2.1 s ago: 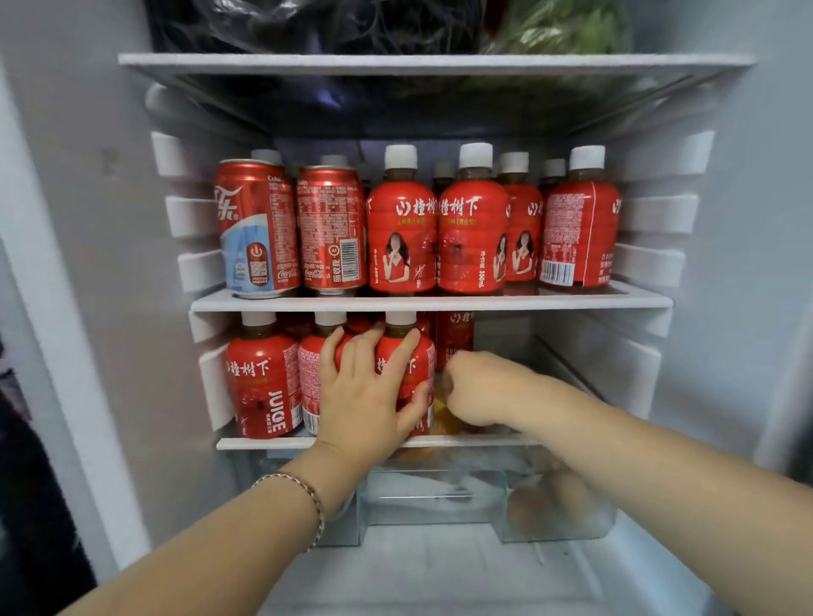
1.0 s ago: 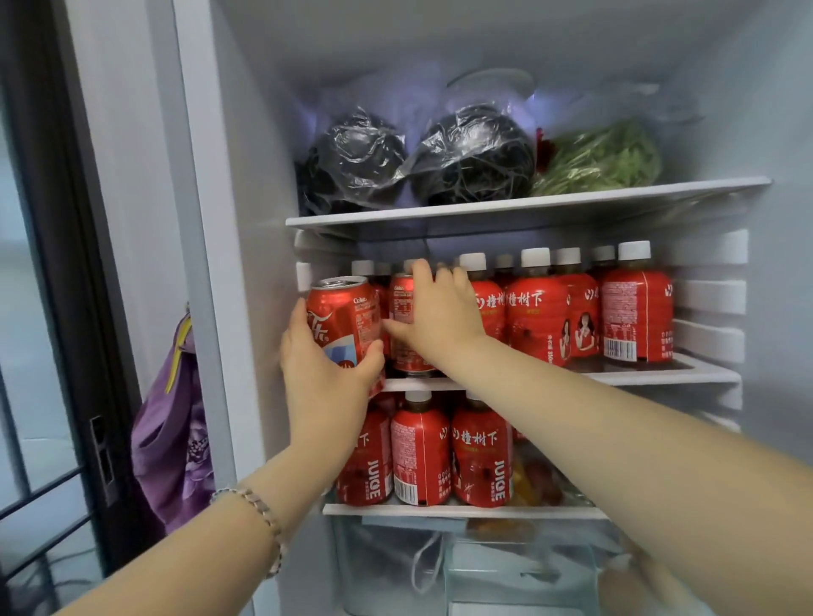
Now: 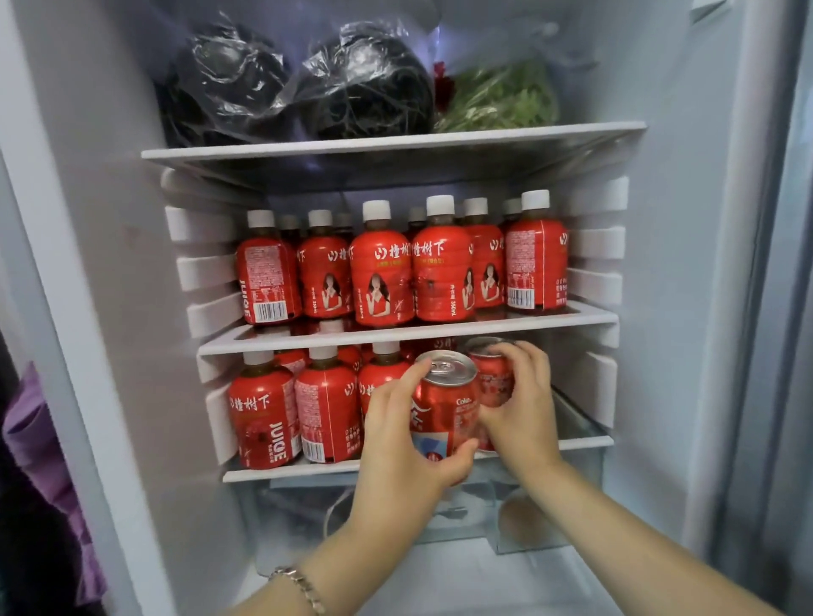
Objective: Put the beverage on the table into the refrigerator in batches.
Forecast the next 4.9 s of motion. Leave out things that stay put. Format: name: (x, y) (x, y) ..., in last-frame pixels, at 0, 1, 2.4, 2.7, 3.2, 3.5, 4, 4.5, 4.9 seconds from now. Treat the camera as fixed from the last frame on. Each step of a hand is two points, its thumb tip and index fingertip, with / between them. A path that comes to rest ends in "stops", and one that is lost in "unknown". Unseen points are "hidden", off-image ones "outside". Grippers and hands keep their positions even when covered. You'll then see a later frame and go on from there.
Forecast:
red cola can with blue panel: (443, 409) (486, 397) (448, 391) (476, 366) stops
red cola can: (489, 375) (451, 353) hidden hidden hidden hidden hidden hidden hidden
red juice bottle with white cap: (381, 273) (381, 273) (381, 273) (382, 274) (380, 263) (437, 347) (435, 402) (458, 400) (453, 393)
red juice bottle with white cap: (443, 268) (443, 268) (443, 268) (441, 264) (461, 250) (539, 360) (504, 379) (539, 388) (537, 386)
left hand: (476, 444)/(446, 363) (497, 424)/(477, 343) (377, 364)/(369, 317) (403, 259)/(333, 217) (416, 281)/(359, 215) (482, 394)/(426, 301) (474, 450)/(427, 359) (487, 437)/(436, 353) (475, 418)/(431, 349)
right hand: (457, 395)/(484, 346) (478, 357)/(483, 342) (419, 396)/(456, 363) (430, 279)/(441, 234) (416, 277)/(488, 216) (480, 384)/(574, 322) (472, 410)/(523, 349) (500, 392)/(564, 360) (502, 390)/(563, 355)

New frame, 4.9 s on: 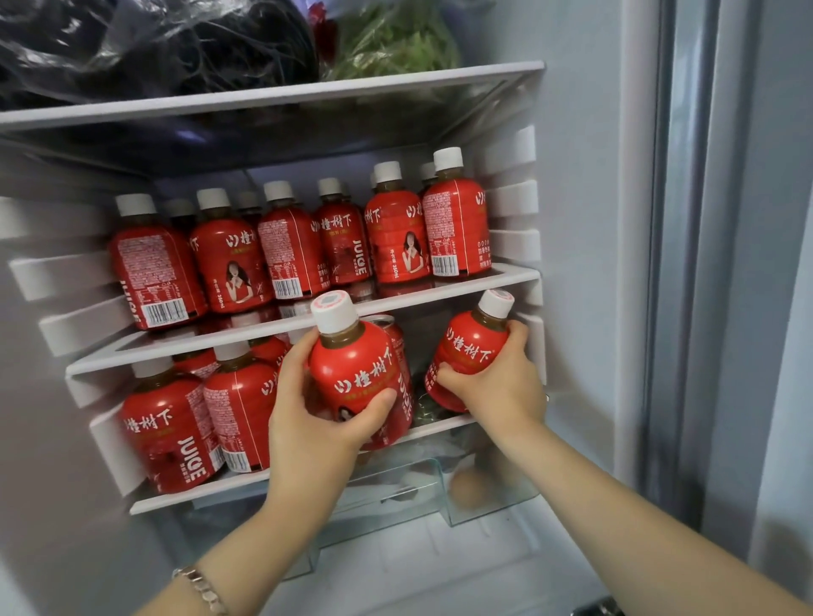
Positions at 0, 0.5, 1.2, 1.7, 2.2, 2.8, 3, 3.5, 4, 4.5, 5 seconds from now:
red juice bottle with white cap: (357, 377) (349, 372) (451, 382) (451, 357) (418, 332) (410, 326) (410, 326) (410, 326) (410, 326) (410, 326) hidden
red juice bottle with white cap: (470, 354) (447, 341) (422, 331) (422, 331) hidden hidden hidden hidden hidden hidden hidden
red juice bottle with white cap: (456, 224) (456, 224) (456, 224) (456, 224) (456, 224) (456, 224) (456, 224) (450, 222) (470, 273) (459, 351) (421, 337)
red juice bottle with white cap: (292, 250) (292, 250) (292, 250) (292, 250) (292, 250) (292, 250) (292, 250) (296, 247) (334, 212) (378, 396) (366, 404)
left hand: (400, 398)/(337, 331) (391, 402)/(327, 328) (461, 421)/(445, 316) (391, 378)/(387, 334) (385, 378)/(383, 332) (371, 371)/(386, 330) (296, 258)/(292, 226) (334, 229)/(258, 205) (376, 225)/(317, 164) (428, 400)/(380, 324) (412, 401)/(366, 342)
right hand: (436, 363)/(494, 319) (419, 349)/(471, 301) (404, 366)/(445, 321) (415, 342)/(453, 304) (400, 339)/(440, 323) (424, 383)/(421, 384) (399, 319)/(407, 331) (413, 212)/(476, 178) (414, 282)/(508, 227) (423, 349)/(471, 306) (421, 312)/(440, 310)

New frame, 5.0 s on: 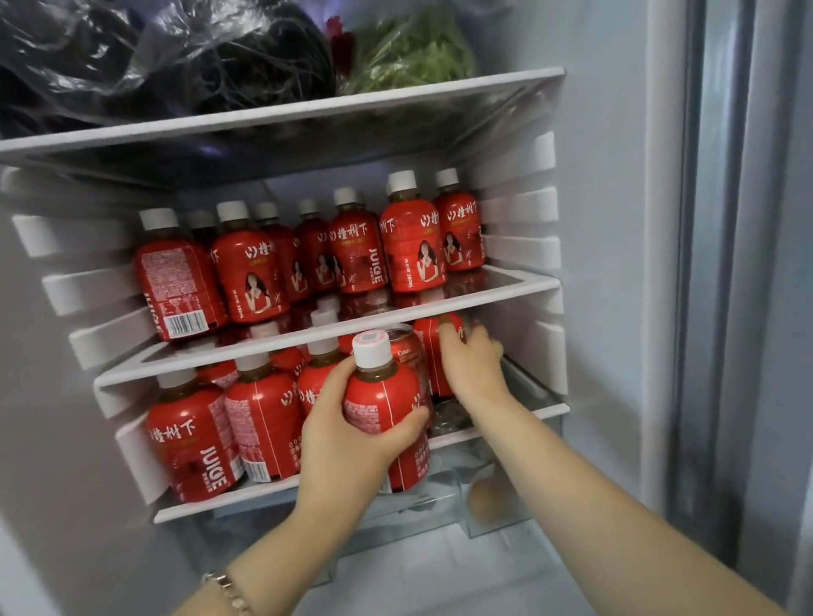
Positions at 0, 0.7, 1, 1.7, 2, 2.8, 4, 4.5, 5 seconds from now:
red juice bottle with white cap: (438, 345) (431, 334) (431, 334) (431, 334) (431, 334) (431, 334) (447, 369) stops
red juice bottle with white cap: (385, 417) (470, 385) (454, 374) (452, 373) (455, 373) (475, 364) (426, 361) stops
left hand: (431, 414)/(385, 355) (424, 398)/(415, 342) (396, 399)/(392, 346) (425, 379)/(402, 350) (463, 397)/(458, 346) (443, 360)/(449, 326) (428, 392)/(424, 317) (425, 401)/(432, 321) (424, 402)/(432, 322)
right hand: (439, 321)/(457, 318) (444, 329)/(455, 319) (440, 319)/(450, 306) (457, 320)/(446, 318) (473, 343)/(454, 335) (431, 370)/(493, 335) (458, 355)/(452, 321) unknown

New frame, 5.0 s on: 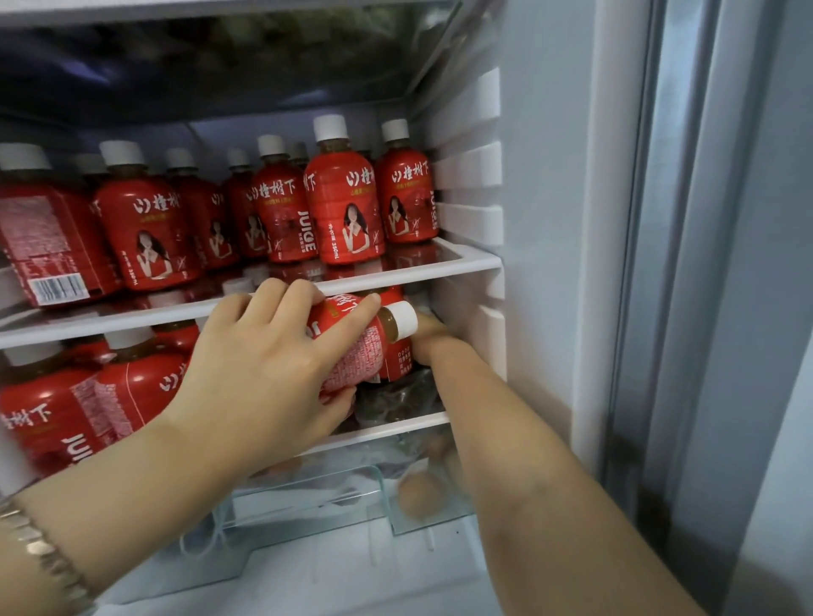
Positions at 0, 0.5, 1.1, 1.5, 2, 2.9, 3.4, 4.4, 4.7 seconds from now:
red juice bottle with white cap: (395, 353) (398, 355) (357, 308) (357, 308) (357, 308) hidden hidden hidden hidden
red juice bottle with white cap: (349, 342) (353, 346) (337, 370) (392, 378) (370, 363) (298, 386) stops
red juice bottle with white cap: (51, 239) (51, 239) (51, 239) (51, 239) (51, 239) (53, 225) (76, 225) (59, 218) (58, 221)
red juice bottle with white cap: (146, 229) (146, 229) (146, 229) (146, 229) (146, 229) (146, 229) (174, 230) (262, 213) (262, 213)
red juice bottle with white cap: (203, 218) (203, 218) (203, 218) (203, 218) (203, 218) (203, 218) (194, 216) (178, 212) (167, 215)
left hand: (331, 394)/(345, 301) (333, 400)/(346, 306) (379, 402)/(331, 306) (407, 400)/(399, 340) (304, 401)/(292, 327) (56, 248)/outside (95, 231)/(66, 169) (79, 235)/(47, 169) (66, 235)/(47, 171)
right hand: (390, 315)/(390, 324) (410, 307)/(399, 311) (437, 295)/(401, 306) (367, 325)/(379, 315) (372, 297)/(390, 279) (166, 247)/(173, 229) (120, 229)/(115, 173) (163, 241)/(213, 181) (135, 256)/(201, 181)

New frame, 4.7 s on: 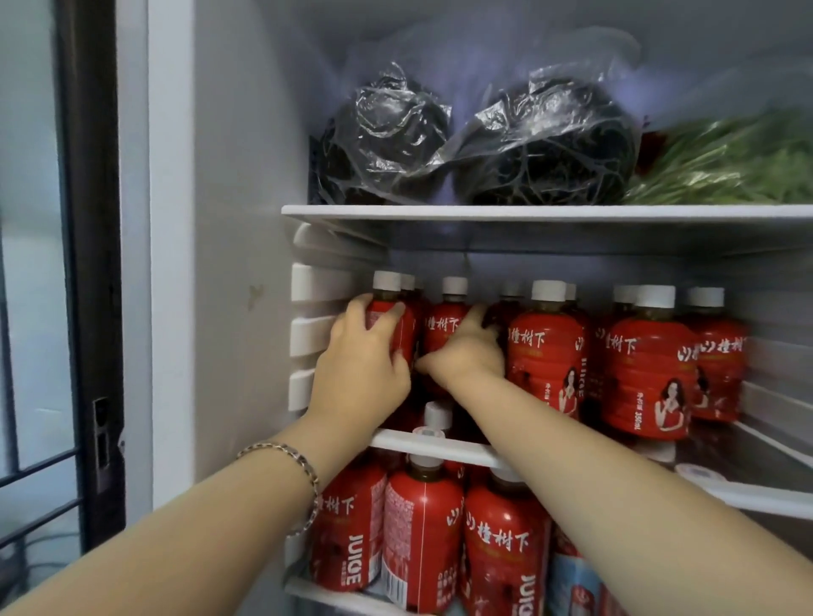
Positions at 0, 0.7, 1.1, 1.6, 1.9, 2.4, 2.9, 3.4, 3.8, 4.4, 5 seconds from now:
red juice bottle with white cap: (547, 356) (547, 356) (547, 356) (547, 356) (547, 356) (528, 351) (458, 328) (457, 330) (458, 324) (456, 331) (456, 331)
red juice bottle with white cap: (450, 333) (396, 356) (364, 350) (359, 345) stops
left hand: (397, 345)/(400, 293) (412, 357)/(371, 276) (389, 359)/(384, 302) (389, 353)/(384, 305) (388, 358)/(380, 311) (385, 356)/(377, 319) (387, 350)/(378, 317) stops
right hand: (415, 361)/(478, 305) (385, 401)/(433, 300) (440, 371)/(433, 331) (400, 358)/(403, 344) (417, 373)/(411, 367) (501, 368)/(539, 289) (445, 344)/(454, 315) (455, 366)/(454, 332) (449, 388)/(439, 328) (452, 372)/(517, 328) (470, 364)/(500, 338)

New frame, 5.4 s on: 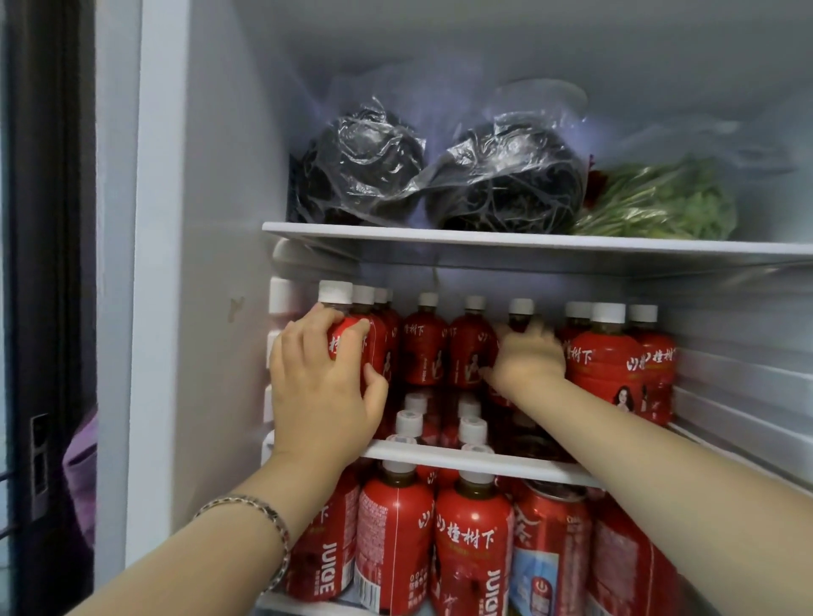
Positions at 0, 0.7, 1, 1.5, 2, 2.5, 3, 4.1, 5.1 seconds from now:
red juice bottle with white cap: (518, 349) (419, 353) (442, 345) (442, 345) (442, 345) (442, 345) (442, 345) (442, 345) hidden
red juice bottle with white cap: (605, 368) (605, 368) (605, 368) (482, 382) (415, 364) (422, 355) (421, 355) (422, 348) (416, 352)
red juice bottle with white cap: (337, 356) (331, 357) (336, 359) (335, 363) (334, 361) (329, 374) stops
red juice bottle with white cap: (572, 340) (572, 340) (572, 340) (572, 340) (572, 340) (579, 359) (494, 360) (484, 364) (484, 364)
left hand: (361, 361)/(350, 328) (356, 368)/(349, 329) (362, 361)/(349, 328) (363, 366)/(352, 335) (376, 381)/(367, 339) (442, 388)/(453, 325) (445, 381)/(454, 328) (439, 378)/(452, 330) (418, 387)/(428, 340)
right hand: (485, 359)/(500, 313) (414, 374)/(407, 306) (533, 353)/(548, 302) (445, 399)/(494, 350) (407, 409)/(428, 367) (551, 363)/(597, 305) (463, 363)/(491, 323) (498, 370)/(508, 320) (505, 370)/(508, 281)

